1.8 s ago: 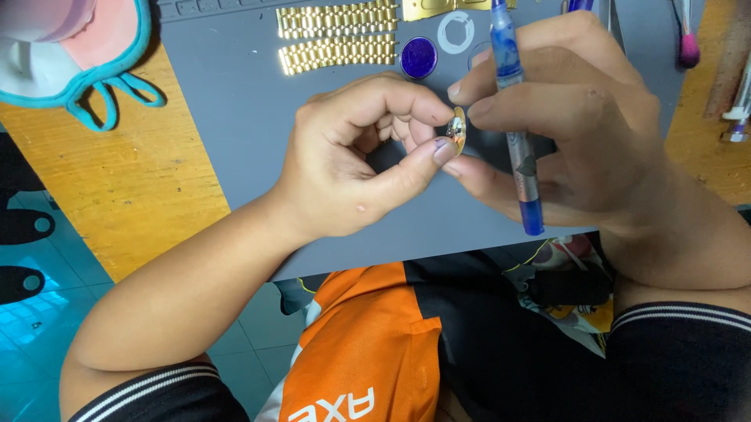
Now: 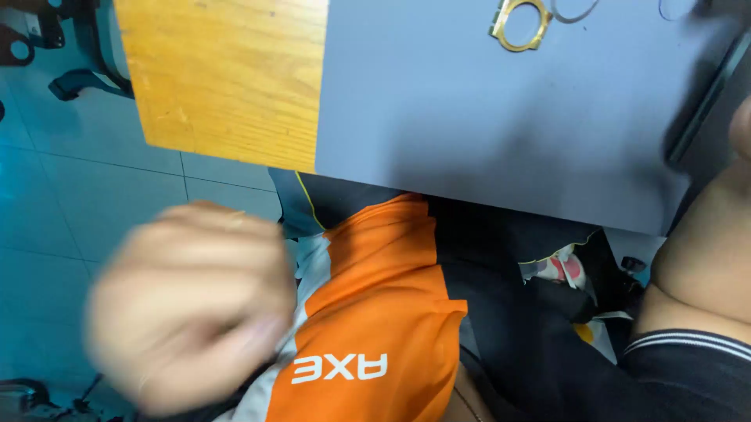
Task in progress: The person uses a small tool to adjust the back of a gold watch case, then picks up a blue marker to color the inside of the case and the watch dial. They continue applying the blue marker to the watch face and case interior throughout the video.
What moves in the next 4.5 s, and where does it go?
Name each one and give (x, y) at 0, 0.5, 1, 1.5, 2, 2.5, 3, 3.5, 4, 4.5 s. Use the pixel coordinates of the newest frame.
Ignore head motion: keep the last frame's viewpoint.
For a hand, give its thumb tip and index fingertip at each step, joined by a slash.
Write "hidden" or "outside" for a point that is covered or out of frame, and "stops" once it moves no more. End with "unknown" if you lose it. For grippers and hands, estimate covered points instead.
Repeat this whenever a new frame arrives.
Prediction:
gold watch dial: hidden (323, 180) (333, 189) (343, 199) outside outside outside outside outside outside
left hand: (282, 256)/(277, 281) (333, 181)/(307, 173) (333, 180)/(311, 188) (344, 201)/(334, 211) outside outside outside outside outside outside

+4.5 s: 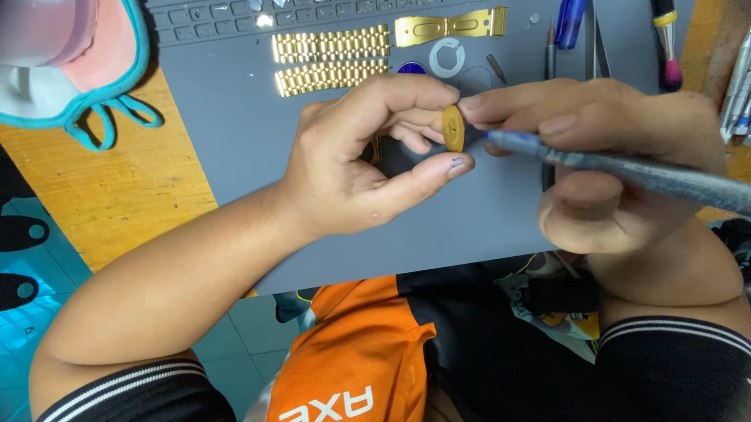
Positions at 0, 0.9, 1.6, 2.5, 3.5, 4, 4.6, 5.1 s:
blue marker: (616, 168) (535, 162) (535, 157) (548, 152) (617, 172) (613, 178) stops
right hand: (564, 192)/(543, 132) (467, 164)/(506, 146) (472, 161)/(506, 137) (484, 153)/(524, 120) (545, 177)/(535, 128) (547, 186)/(533, 138) (547, 188)/(533, 136) (548, 189)/(529, 142)

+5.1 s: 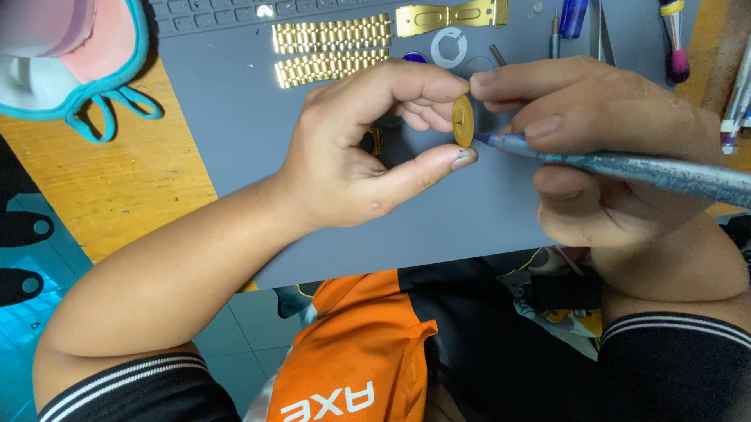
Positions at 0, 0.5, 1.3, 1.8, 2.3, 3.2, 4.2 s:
gold watch dial: (464, 121) (462, 121) (460, 128) (464, 133) (467, 141) hidden (382, 164)
blue marker: (616, 165) (619, 165) (566, 145) (564, 146) (566, 159) (569, 161) (421, 177)
left hand: (464, 158)/(456, 90) (467, 160)/(458, 95) (469, 173)/(457, 109) (470, 175)/(461, 113) (474, 186)/(468, 126) (462, 166)/(474, 117) (291, 35)/outside
right hand: (552, 177)/(533, 130) (551, 178)/(538, 127) (483, 156)/(524, 128) (480, 153)/(521, 129) (480, 149)/(515, 135) (482, 140)/(519, 133) (391, 168)/(397, 167)

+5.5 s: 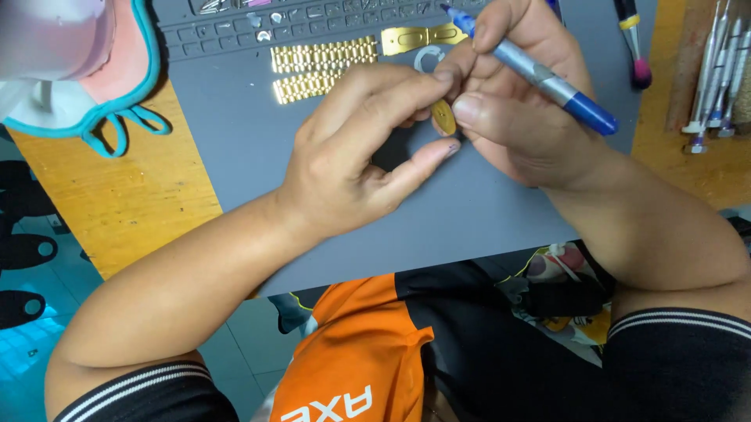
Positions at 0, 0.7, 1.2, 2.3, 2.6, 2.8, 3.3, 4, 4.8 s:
gold watch dial: (444, 118) (428, 106) (428, 105) (429, 111) (429, 114) (431, 115) (431, 116) (431, 121) (432, 128)
blue marker: (530, 70) (580, 117) (573, 131) (569, 152) (572, 145) (570, 148) (570, 144) (510, 137) (493, 142)
left hand: (454, 137)/(442, 85) (436, 128)/(430, 66) (444, 135)/(430, 67) (444, 142)/(434, 90) (446, 147)/(435, 94) (447, 148)/(433, 97) (447, 151)/(435, 100) (444, 155)/(434, 109) (437, 164)/(418, 79)
right hand: (464, 108)/(484, 48) (538, 138)/(506, 83) (529, 151)/(498, 100) (509, 161)/(485, 114) (519, 155)/(486, 114) (518, 162)/(483, 121) (519, 159)/(483, 118) (444, 150)/(487, 109) (431, 161)/(463, 111)

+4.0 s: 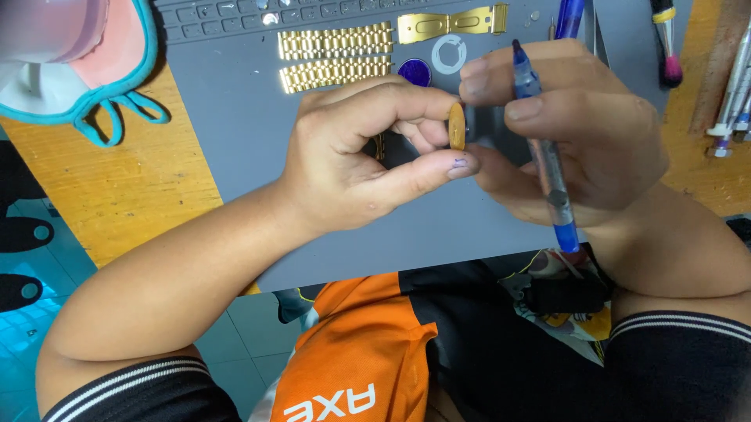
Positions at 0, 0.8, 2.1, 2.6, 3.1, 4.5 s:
blue marker: (544, 148) (526, 153) (610, 148) (608, 157) (608, 148) (608, 159)
left hand: (469, 163)/(461, 113) (460, 173)/(446, 81) (465, 156)/(455, 83) (467, 159)/(456, 86) stops
right hand: (468, 157)/(523, 118) (454, 169)/(495, 118) (523, 152)/(520, 112) (530, 167)/(518, 122) (531, 156)/(524, 115) (530, 170)/(514, 129)

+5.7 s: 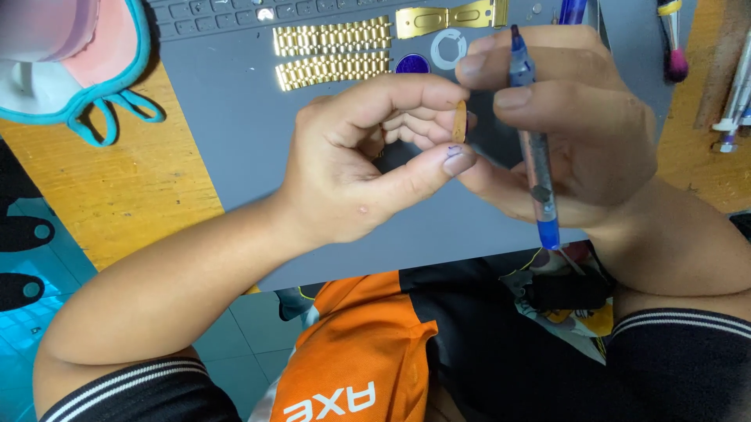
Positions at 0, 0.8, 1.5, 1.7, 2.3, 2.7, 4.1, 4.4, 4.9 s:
gold watch dial: (460, 122) (476, 130) (472, 133) (470, 133) (466, 134) (470, 139) (471, 141) (470, 140) (468, 132)
blue marker: (534, 141) (548, 149) (553, 141) (549, 142) (641, 175) (619, 166) (616, 173) (614, 178) (618, 169)
left hand: (462, 162)/(457, 97) (451, 149)/(470, 83) (458, 146)/(468, 99) (465, 146)/(470, 100) (457, 133)/(471, 105) (458, 135)/(476, 112) (463, 141)/(477, 115) (463, 143)/(477, 115) (467, 148)/(467, 103)
right hand: (456, 158)/(507, 109) (461, 161)/(529, 95) (467, 169)/(523, 83) (463, 170)/(518, 81) (565, 190)/(576, 137) (563, 178)/(535, 125) (552, 184)/(530, 141) (553, 191)/(524, 144) (567, 188)/(535, 137)

